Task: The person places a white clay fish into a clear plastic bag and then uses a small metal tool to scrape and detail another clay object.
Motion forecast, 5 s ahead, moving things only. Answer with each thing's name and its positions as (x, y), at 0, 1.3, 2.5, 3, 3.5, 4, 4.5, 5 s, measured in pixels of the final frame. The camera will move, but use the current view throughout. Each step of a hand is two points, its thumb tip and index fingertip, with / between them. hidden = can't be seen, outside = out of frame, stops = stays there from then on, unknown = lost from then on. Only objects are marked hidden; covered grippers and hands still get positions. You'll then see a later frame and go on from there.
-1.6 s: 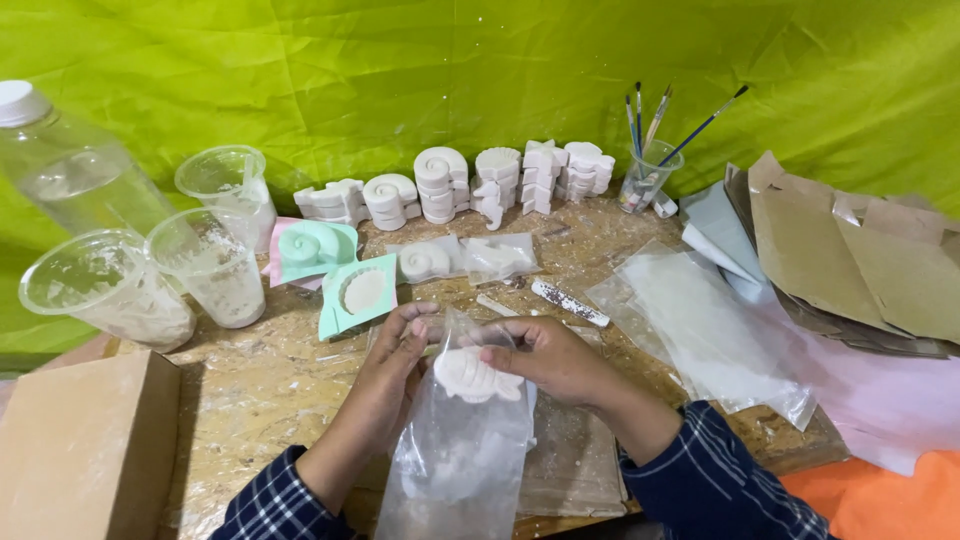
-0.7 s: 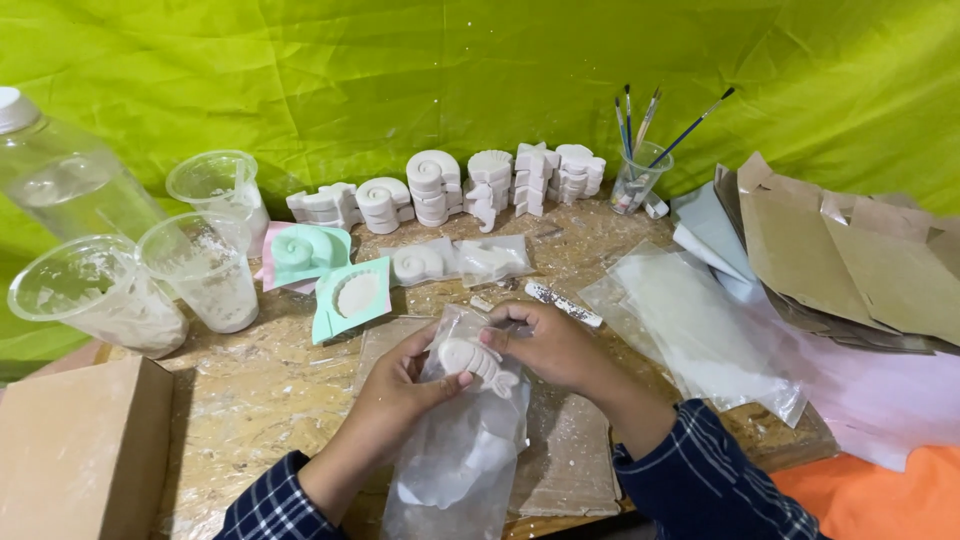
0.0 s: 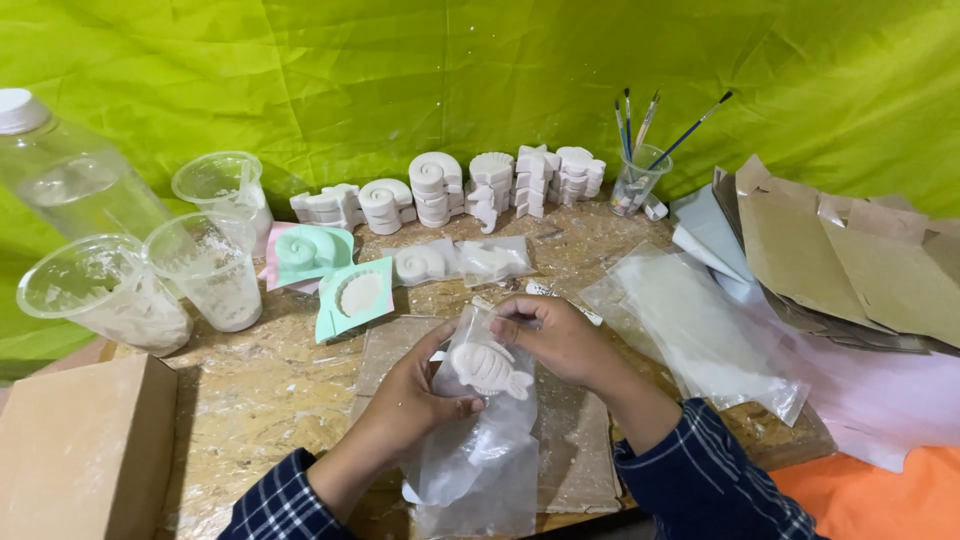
white clay fish: (487, 369) (494, 366) (462, 356) (412, 305) (438, 316) stops
clear plastic bag: (477, 420) (498, 337) (438, 275) (393, 247) (430, 283) (431, 285) (417, 268) (419, 265)
left hand: (484, 410)/(473, 322) (481, 413)/(495, 365) (461, 377)/(468, 359) (423, 321)/(415, 297) (406, 304)/(423, 303) (405, 300)/(424, 298) (430, 328)/(414, 299) (406, 310)/(394, 285)
right hand: (489, 327)/(487, 330) (483, 255)/(482, 264) (526, 217)/(569, 98) (433, 262)/(432, 260) (474, 258)/(465, 254) (494, 240)/(489, 216) (452, 304)/(455, 296) (459, 293)/(463, 261)

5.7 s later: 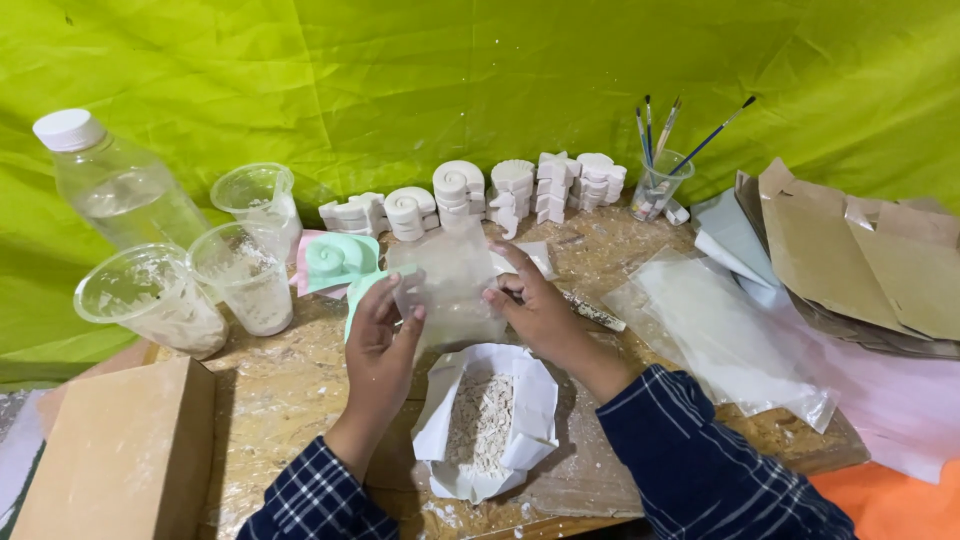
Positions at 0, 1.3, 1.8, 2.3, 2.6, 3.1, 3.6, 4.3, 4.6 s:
white clay fish: (458, 324) (472, 326) (467, 322) (466, 325) (466, 323) (464, 325) (467, 328) stops
clear plastic bag: (446, 285) (469, 319) (467, 313) (463, 314) (463, 313) (462, 314) (467, 323) stops
left hand: (418, 311)/(396, 271) (435, 322)/(406, 265) (454, 338)/(454, 311) (428, 312)/(438, 309) (421, 316)/(430, 311) (405, 308)/(430, 315) (421, 311)/(404, 288) (446, 367)/(464, 321) (447, 350)/(454, 317)
right hand: (492, 296)/(493, 244) (497, 286)/(494, 277) (492, 305)/(505, 241) (487, 298)/(480, 295) (485, 305)/(484, 282) (500, 296)/(495, 299) (501, 301)/(504, 296) (504, 312)/(491, 311) (493, 301)/(491, 308)

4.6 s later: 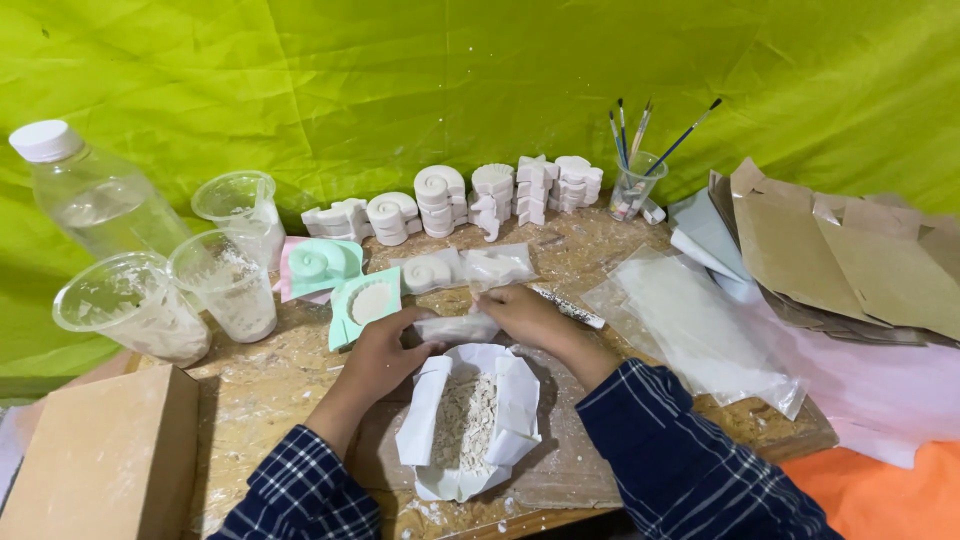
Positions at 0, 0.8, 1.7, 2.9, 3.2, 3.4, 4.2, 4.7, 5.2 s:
white clay fish: (454, 328) (490, 249) (555, 257) stops
clear plastic bag: (454, 328) (487, 252) (555, 257) (548, 249) stops
white clay scallop shell: (492, 175) (492, 175) (492, 175) (492, 175) (492, 175) (487, 180) (492, 188) (484, 329) (410, 314)
small metal scraping tool: (569, 307) (569, 307) (569, 307) (569, 307) (569, 307) (569, 307) (569, 307) (569, 307) (547, 299)
left hand: (430, 350)/(436, 318) (371, 295)/(371, 280) (327, 301)/(322, 285) (331, 299)/(335, 280) (329, 300)/(334, 280) (329, 299)/(333, 280) (359, 295)/(366, 282) (456, 348)/(460, 299) (399, 308)/(416, 304)
right hand: (474, 301)/(474, 308) (506, 261)/(510, 256) (570, 247)/(588, 229) (520, 151)/(519, 133) (504, 189)/(497, 169) (479, 194)/(481, 166) (512, 162)/(490, 169) (516, 306)/(485, 317) (551, 290)/(545, 272)

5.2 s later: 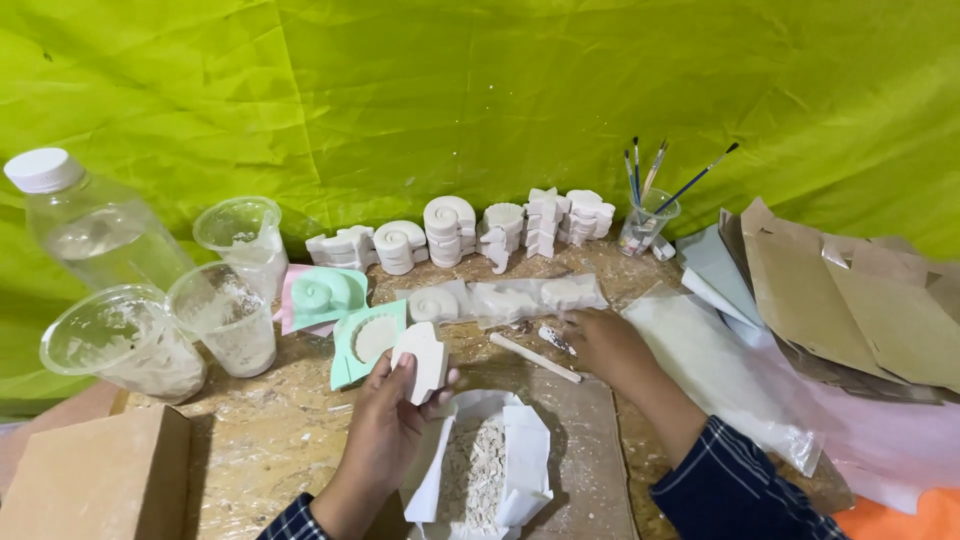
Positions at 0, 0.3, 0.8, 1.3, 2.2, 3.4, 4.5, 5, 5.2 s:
white clay scallop shell: (420, 361) (436, 360) (452, 376) (468, 390) (481, 409) (479, 407) (493, 431) (494, 434) (491, 426)
small metal scraping tool: (557, 339) (558, 324) (528, 358) (493, 405) (507, 387) (509, 431) (508, 405) (509, 407) (513, 437)
left hand: (410, 358)/(428, 352) (426, 378)/(412, 345) (454, 424)/(442, 337) (481, 443)/(454, 345) (494, 465)/(469, 358) (503, 469)/(473, 362) (509, 489)/(490, 378) stops
right hand: (564, 334)/(557, 313) (554, 337)/(563, 327) (530, 375)/(527, 339) (505, 418)/(486, 388) (517, 400)/(511, 379) (513, 451)/(502, 423) (519, 422)/(521, 400) (520, 420)/(517, 397) (513, 442)/(510, 417)

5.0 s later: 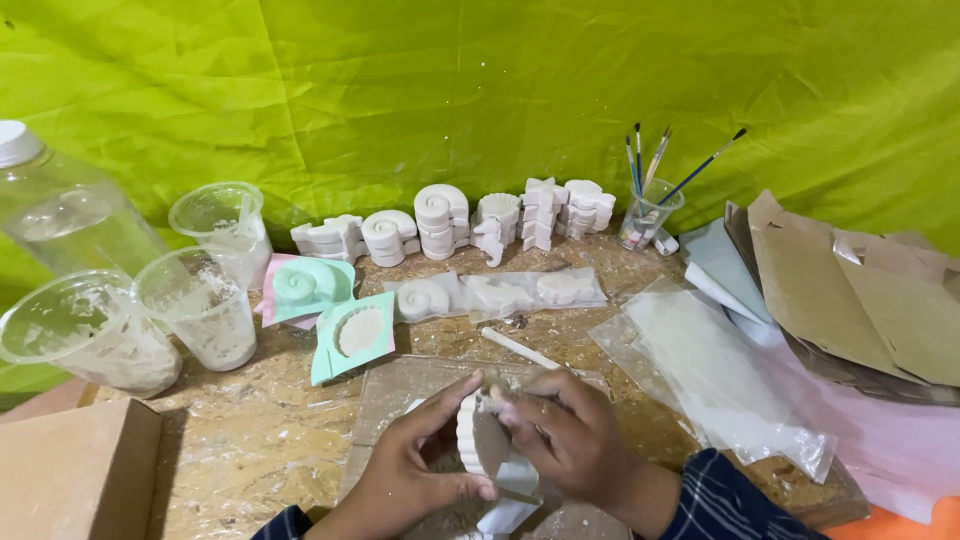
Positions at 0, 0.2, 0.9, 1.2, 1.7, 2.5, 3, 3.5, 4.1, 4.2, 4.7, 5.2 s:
white clay scallop shell: (482, 434) (478, 424) (475, 422) (469, 416) (458, 403) (445, 393) (453, 400) (462, 417) (464, 416) (460, 418) (470, 426) (475, 431)
small metal scraping tool: (499, 405) (502, 437) (502, 393) (488, 412) (492, 380) (489, 388) (495, 381) (494, 402) (502, 379) (488, 413) (502, 386) (503, 381)
left hand: (496, 496)/(480, 377) (492, 493)/(476, 377) (490, 485)/(469, 367) (489, 484)/(464, 362) (476, 462)/(445, 350) (464, 453)/(429, 346) (470, 460)/(438, 353) (476, 485)/(455, 365) (479, 478)/(455, 366) (480, 487)/(455, 366) (481, 494)/(461, 374) (486, 498)/(467, 378)
right hand: (509, 418)/(506, 393) (502, 442)/(498, 414) (507, 409)/(507, 378) (496, 436)/(504, 409) (504, 396)/(502, 374) (499, 406)/(503, 387) (504, 398)/(506, 382) (511, 418)/(505, 398) (515, 386)/(518, 383) (495, 435)/(498, 412) (513, 398)/(518, 395) (511, 395)/(516, 382)

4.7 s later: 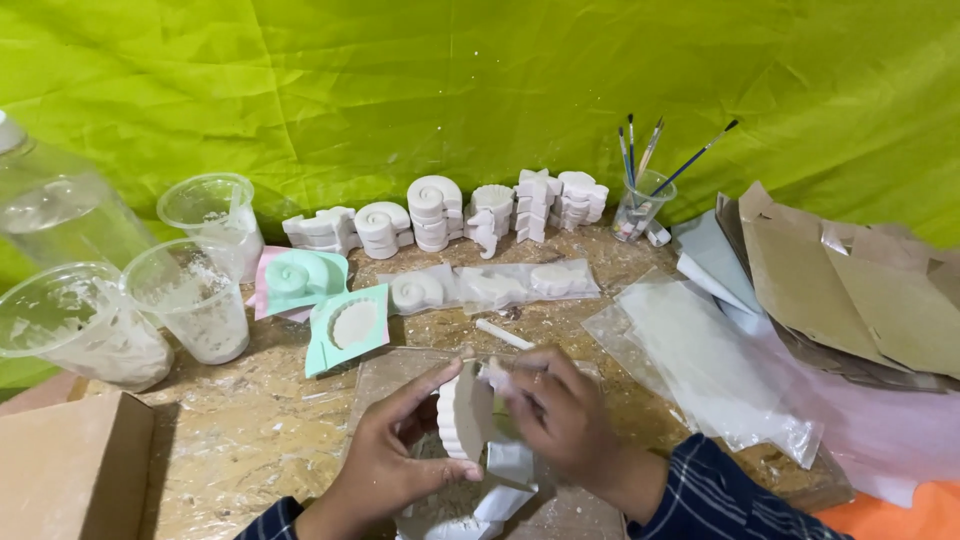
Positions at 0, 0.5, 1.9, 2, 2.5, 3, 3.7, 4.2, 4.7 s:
white clay scallop shell: (465, 415) (470, 420) (467, 414) (466, 416) (456, 403) (445, 393) (456, 406) (465, 415) (468, 415)
small metal scraping tool: (497, 376) (498, 371) (487, 428) (484, 415) (480, 429) (479, 433) (487, 398) (495, 379) (496, 380)
left hand: (476, 482)/(456, 364) (481, 486)/(462, 369) (482, 481)/(460, 369) (483, 483)/(462, 370) (474, 468)/(447, 355) (461, 459)/(429, 345) (474, 471)/(447, 355) (479, 479)/(458, 364) (481, 476)/(459, 363)
right hand: (508, 388)/(512, 386) (506, 386)/(511, 373) (483, 451)/(487, 420) (487, 428)/(508, 417) (489, 441)/(499, 427) (483, 449)/(491, 434) (502, 413)/(493, 393) (504, 392)/(505, 379) (504, 388)/(508, 377)

